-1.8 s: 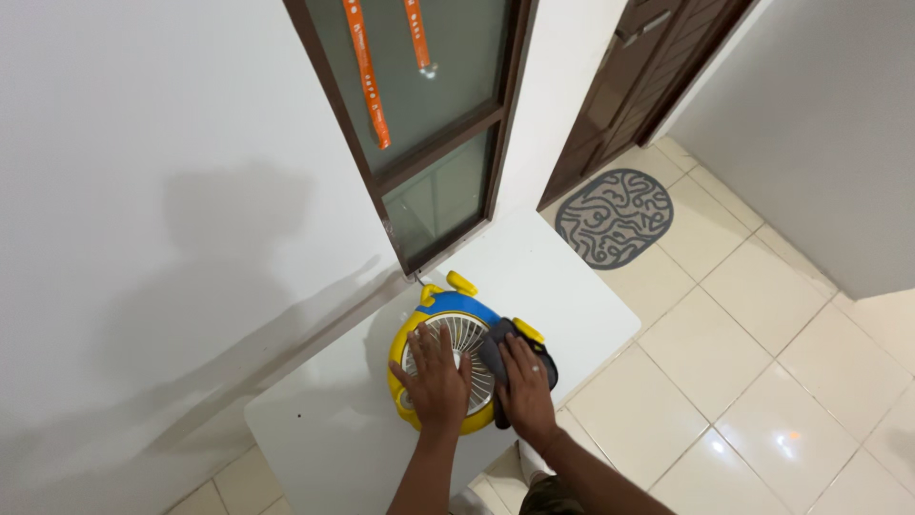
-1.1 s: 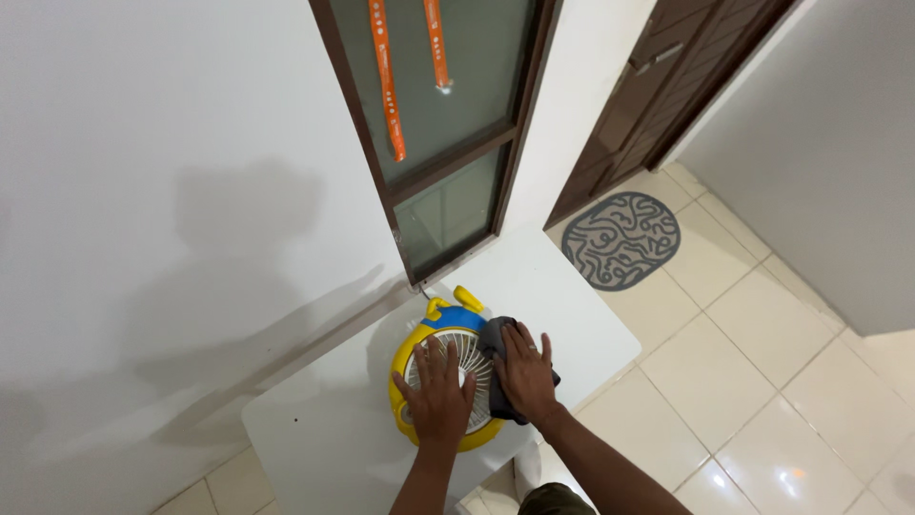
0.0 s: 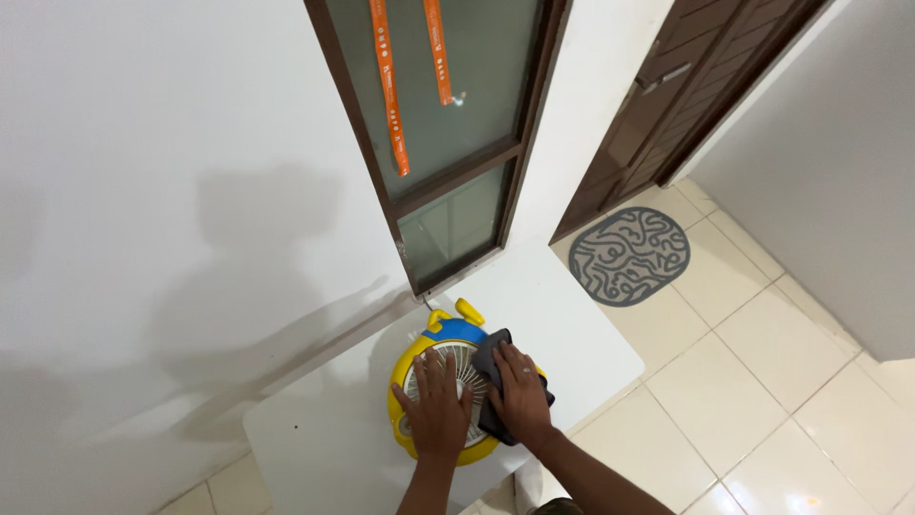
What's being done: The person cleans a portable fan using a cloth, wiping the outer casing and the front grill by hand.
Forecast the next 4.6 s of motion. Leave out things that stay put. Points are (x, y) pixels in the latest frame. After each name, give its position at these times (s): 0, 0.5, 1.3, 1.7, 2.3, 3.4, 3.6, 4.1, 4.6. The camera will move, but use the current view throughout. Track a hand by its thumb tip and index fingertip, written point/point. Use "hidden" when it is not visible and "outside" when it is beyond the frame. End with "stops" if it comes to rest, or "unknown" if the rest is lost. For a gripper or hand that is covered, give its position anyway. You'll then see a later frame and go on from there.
dark gray and yellow cloth: (503, 382) (503, 421) (444, 435) (461, 428) (468, 406) (459, 417) (475, 416) (517, 368) (492, 325)
left hand: (466, 386)/(446, 356) (471, 394)/(448, 356) (406, 407)/(403, 424) (395, 427)/(390, 419) (396, 411)/(403, 398) (395, 406)/(404, 397) (390, 407)/(400, 395) (385, 405)/(369, 392) (469, 388)/(441, 357)
right hand: (490, 387)/(497, 350) (515, 413)/(504, 393) (484, 417)/(484, 392) (506, 393)/(507, 376) (444, 424)/(476, 383) (447, 472)/(434, 444) (476, 455)/(466, 418) (546, 364)/(547, 351) (461, 333)/(440, 318)

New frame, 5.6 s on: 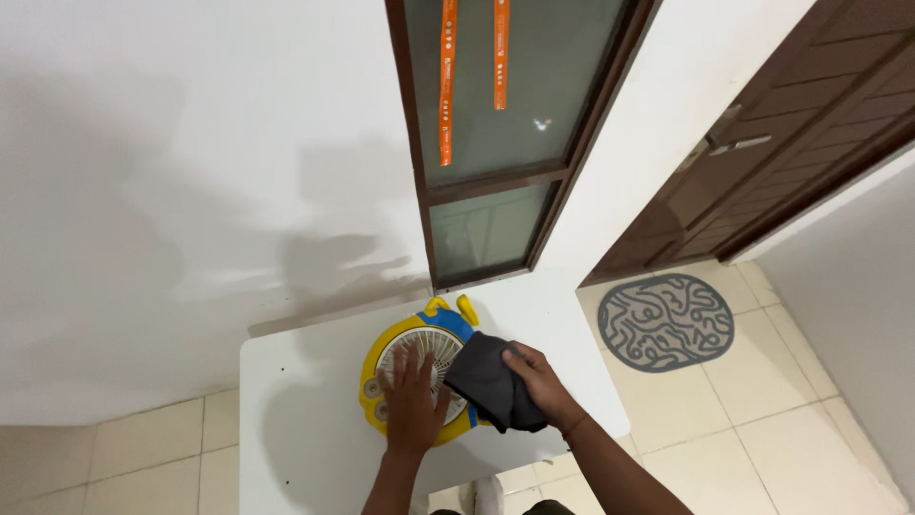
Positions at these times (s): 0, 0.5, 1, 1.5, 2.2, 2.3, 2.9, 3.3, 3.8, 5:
dark gray and yellow cloth: (493, 381) (480, 394) (486, 398) (477, 384) (467, 342) (468, 340) (489, 383) (501, 402) (496, 407) (453, 393)
left hand: (447, 386)/(428, 352) (465, 368)/(456, 356) (424, 441)/(415, 434) (435, 365)/(419, 341) (438, 368)/(422, 345) (438, 369)/(421, 348) (436, 370)/(420, 347) (436, 369)/(420, 346) (477, 384)/(474, 354) (379, 370)/(363, 360)
right hand: (505, 353)/(491, 353) (493, 357)/(491, 355) (517, 331)/(522, 327) (463, 387)/(483, 340) (465, 322)/(465, 301) (450, 343)/(451, 308) (488, 390)/(476, 357) (507, 427)/(483, 406) (519, 360)/(499, 345) (448, 377)/(474, 337)

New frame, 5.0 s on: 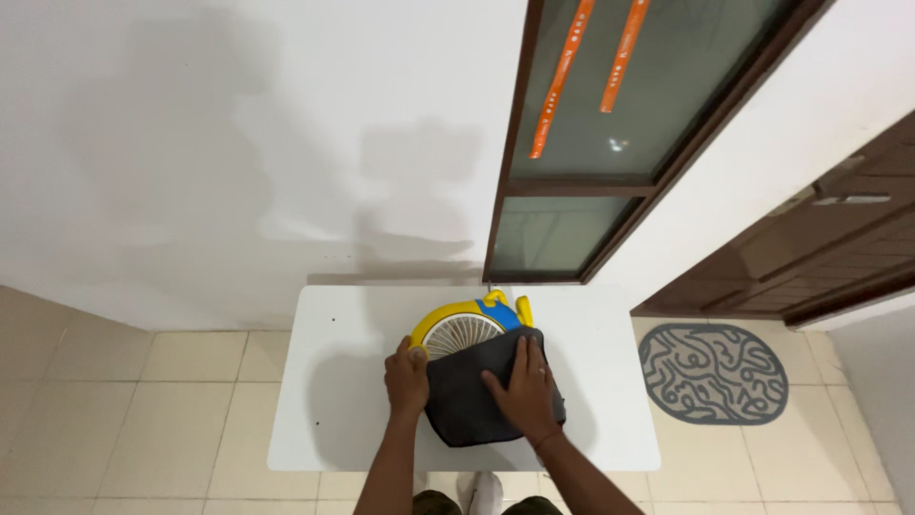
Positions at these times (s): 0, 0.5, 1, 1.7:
dark gray and yellow cloth: (488, 389) (489, 364) (449, 342) (441, 368)
left hand: (419, 348)/(405, 335) (417, 343)/(408, 328) (393, 338)/(413, 323) (404, 335)/(423, 326)
right hand: (486, 372)/(520, 339) (497, 334)/(495, 316) (415, 337)/(408, 314) (404, 388)/(405, 344)

